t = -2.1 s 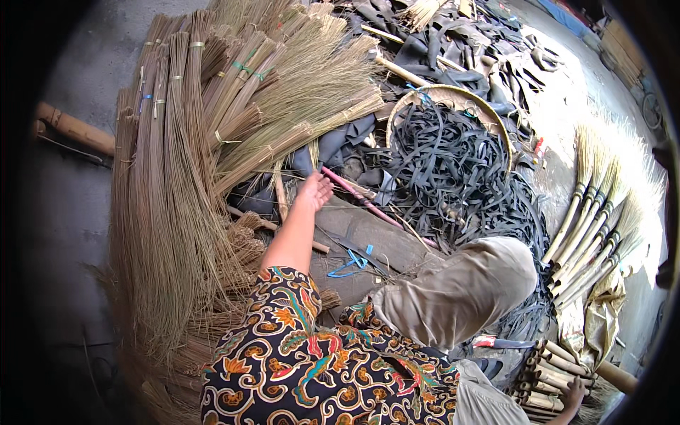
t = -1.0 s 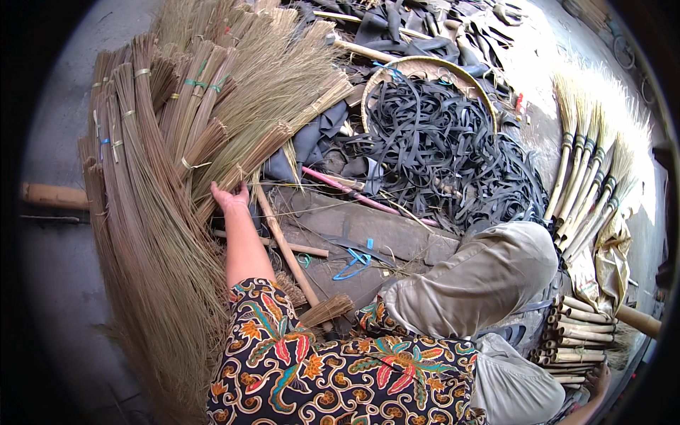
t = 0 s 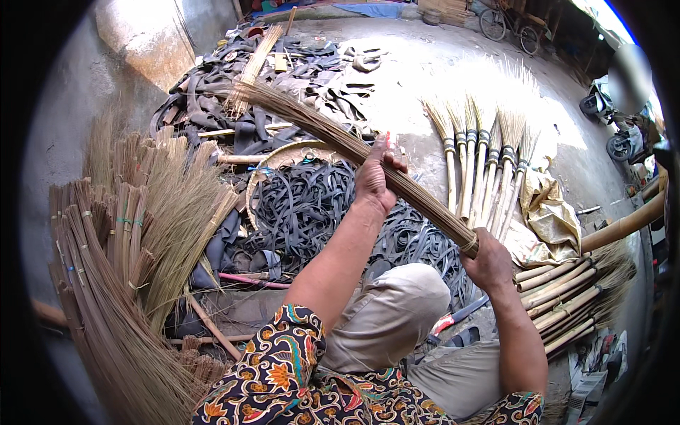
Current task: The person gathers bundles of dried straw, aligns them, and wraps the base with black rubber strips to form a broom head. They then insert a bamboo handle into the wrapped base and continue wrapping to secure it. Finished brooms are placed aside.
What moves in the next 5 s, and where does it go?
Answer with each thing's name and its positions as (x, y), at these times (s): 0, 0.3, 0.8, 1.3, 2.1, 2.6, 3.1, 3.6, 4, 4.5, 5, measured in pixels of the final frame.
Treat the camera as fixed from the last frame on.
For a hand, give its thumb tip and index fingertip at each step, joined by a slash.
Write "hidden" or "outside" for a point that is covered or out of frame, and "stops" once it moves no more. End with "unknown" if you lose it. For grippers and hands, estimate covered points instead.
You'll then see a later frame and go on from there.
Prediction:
large bundle of dried straw: (356, 151) (396, 101) (543, 219) (445, 51) (553, 385) (564, 359) (534, 288) (531, 290) (534, 268) (538, 274) (548, 375)
thin bunch of dried straw: hidden hidden hidden hidden hidden hidden hidden (546, 302) (540, 361) (523, 410) (523, 410)
left hand: (378, 133)/(383, 150) (465, 155)/(463, 166) (447, 206)/(444, 195) (428, 150)/(417, 151) (519, 368)/(529, 357) (508, 347)/(510, 341) (512, 325)/(509, 320) (506, 325)/(504, 325) (507, 310)/(500, 308) (500, 324)/(498, 317) (513, 369)/(520, 359)
right hand: (465, 251)/(475, 233) (459, 224)/(466, 217) (619, 230)/(610, 225) (526, 241)/(543, 205) (553, 353)/(563, 349) (550, 331)/(551, 326) (519, 314)/(513, 316) (519, 322)/(512, 318) (517, 363)/(513, 362) (514, 373)/(517, 386) (555, 354)/(564, 349)

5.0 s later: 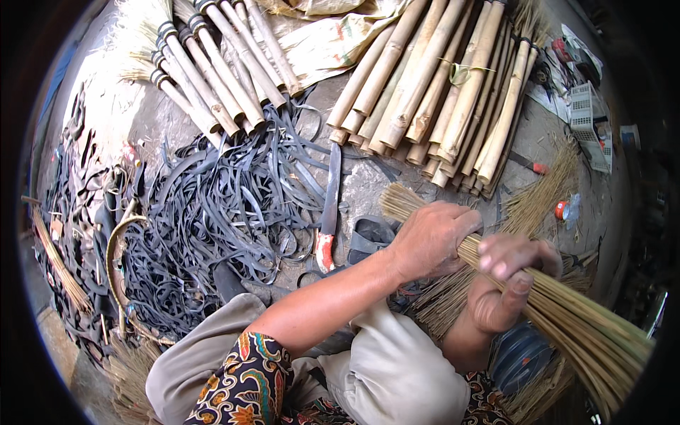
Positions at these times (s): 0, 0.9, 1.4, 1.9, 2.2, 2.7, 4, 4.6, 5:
large bundle of dried straw: (531, 289) (261, 27) (142, 23) (47, 293) (113, 363) (124, 369) (132, 228) (142, 274) (140, 266)
bamboo broom handle with straw tuft: hidden (525, 114) (534, 101) (496, 158) (284, 232) (219, 327) (188, 277) (207, 290) (202, 300)
left hand: (464, 251)/(463, 230) (354, 148)/(340, 165) (241, 118)/(235, 132) (54, 272)/(54, 257) (102, 346)/(108, 340) (127, 343)/(130, 335) (165, 280)/(173, 258) (168, 254)/(168, 245) (165, 264)/(159, 242)
right hand: (519, 276)/(541, 237) (487, 160)/(503, 163) (500, 143)/(498, 148) (452, 208)/(464, 187) (290, 239)/(282, 218) (193, 326)/(159, 298) (214, 267)/(211, 251) (191, 276)/(194, 247) (178, 280)/(184, 255)

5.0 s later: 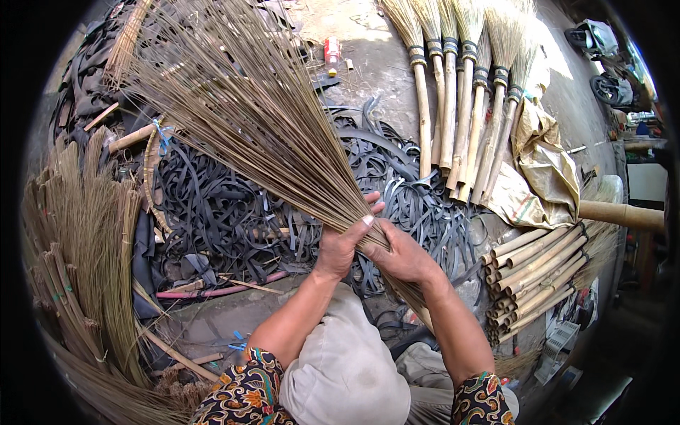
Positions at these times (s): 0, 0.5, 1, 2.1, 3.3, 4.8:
large bundle of dried straw: (303, 170) (297, 171) (308, 166) (334, 275) (333, 277) (343, 281)
bamboo broom handle with straw tuft: (414, 300) (405, 296) hidden (488, 247) (459, 246) (481, 244)
left hand: (370, 223)/(364, 191) (369, 220)/(355, 191) (375, 220)/(371, 204) (339, 292)/(335, 262) (344, 277)/(339, 263) (348, 297)/(356, 285)
right hand: (363, 247)/(365, 224) (356, 261)/(363, 227) (361, 245)/(373, 229) (361, 266)/(363, 260) (382, 286)/(372, 290) (371, 296)/(368, 298)

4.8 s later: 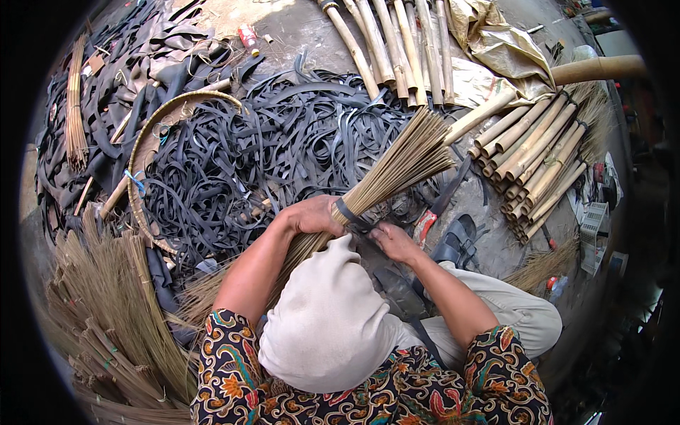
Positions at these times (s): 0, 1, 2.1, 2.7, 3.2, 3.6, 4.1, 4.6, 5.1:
large bundle of dried straw: (331, 223) (334, 219) (332, 233) (327, 237) (341, 221) (342, 220) (336, 222) (342, 210) (343, 210)
bamboo broom handle with straw tuft: (452, 134) (438, 146) (443, 142) (439, 144) (440, 143) (438, 145) (439, 146) (434, 153) (434, 160)
black rubber strip: (354, 217) (351, 213) (364, 214) (367, 207) (363, 206) (363, 205) (354, 203) hidden hidden
left hand: (341, 236)/(346, 223) (362, 226)/(355, 218) (373, 224)/(369, 210) (375, 216)/(359, 212) (368, 214)/(358, 211) (367, 213)/(357, 214) (370, 212)/(350, 198) (361, 215)/(349, 195) (362, 217)/(348, 197)
right hand: (369, 230)/(369, 234) (369, 203)/(365, 216) (352, 196)/(350, 185) (368, 224)/(373, 224) (372, 217)/(379, 217) (365, 219)/(376, 216) (350, 223)/(351, 233) (408, 213)/(423, 217) (435, 215)/(436, 221)

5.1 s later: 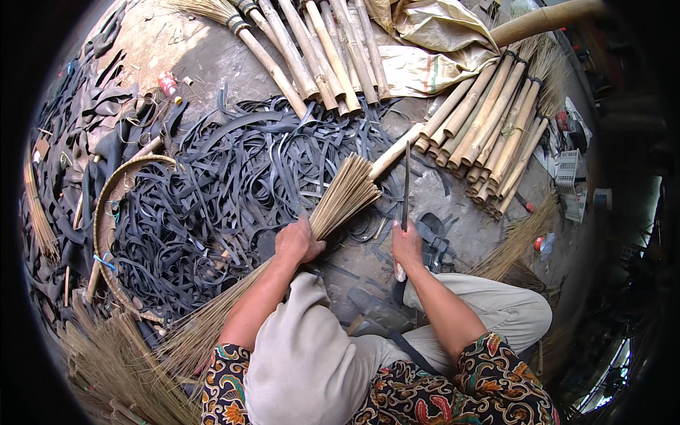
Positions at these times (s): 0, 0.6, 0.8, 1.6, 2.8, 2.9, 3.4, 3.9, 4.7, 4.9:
bamboo broom handle with straw tuft: (380, 166) (374, 174) (371, 177) (366, 180) (356, 184) (356, 181) (356, 182) (351, 183) (356, 182) (356, 186)
long knife with red and white handle: (405, 210) (377, 206) (372, 210) (395, 193) (355, 229) (360, 224) (390, 192) (370, 212) (375, 211) (379, 209)
left hand: (320, 245)/(302, 228) (321, 248)/(305, 233) (322, 247)/(306, 232) (329, 249)/(323, 232) (325, 247)/(309, 229) (321, 247)/(300, 227) (324, 249)/(317, 229) (315, 249)/(297, 228) (326, 251)/(326, 230) (327, 248)/(327, 228)
right hand: (396, 220)/(399, 225) (388, 211)/(392, 212) (386, 212)/(392, 215) (394, 225)/(398, 226) (374, 236)/(381, 239) (375, 232)/(382, 233) (390, 217)/(395, 218) (378, 220)/(384, 223) (385, 225)/(390, 225) (381, 230)/(387, 231)

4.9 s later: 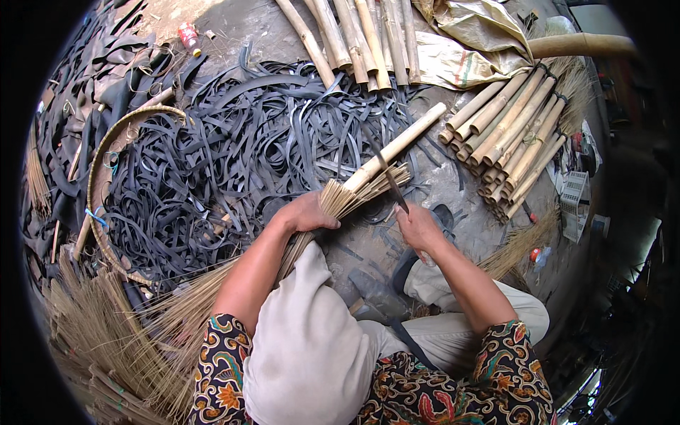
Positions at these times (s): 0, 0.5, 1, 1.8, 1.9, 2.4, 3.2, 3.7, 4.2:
long knife with red and white handle: (396, 192) (394, 191) (413, 176) (408, 179) (393, 195) (396, 185) (379, 203) (424, 172) (381, 204)
left hand: (336, 225)/(338, 203) (333, 223)/(326, 204) (336, 221)/(330, 201) (338, 220)/(330, 201) (338, 220)/(328, 201) (341, 219)/(333, 206) (334, 223)/(328, 204) (331, 222)/(310, 199) (339, 222)/(329, 200)
right hand: (394, 214)/(399, 216) (408, 196)/(413, 199) (411, 196)/(414, 204) (410, 203)/(417, 205) (406, 208)/(413, 209) (393, 216)/(398, 217) (398, 211)/(404, 214) (412, 192)/(413, 203) (399, 215)/(403, 219)

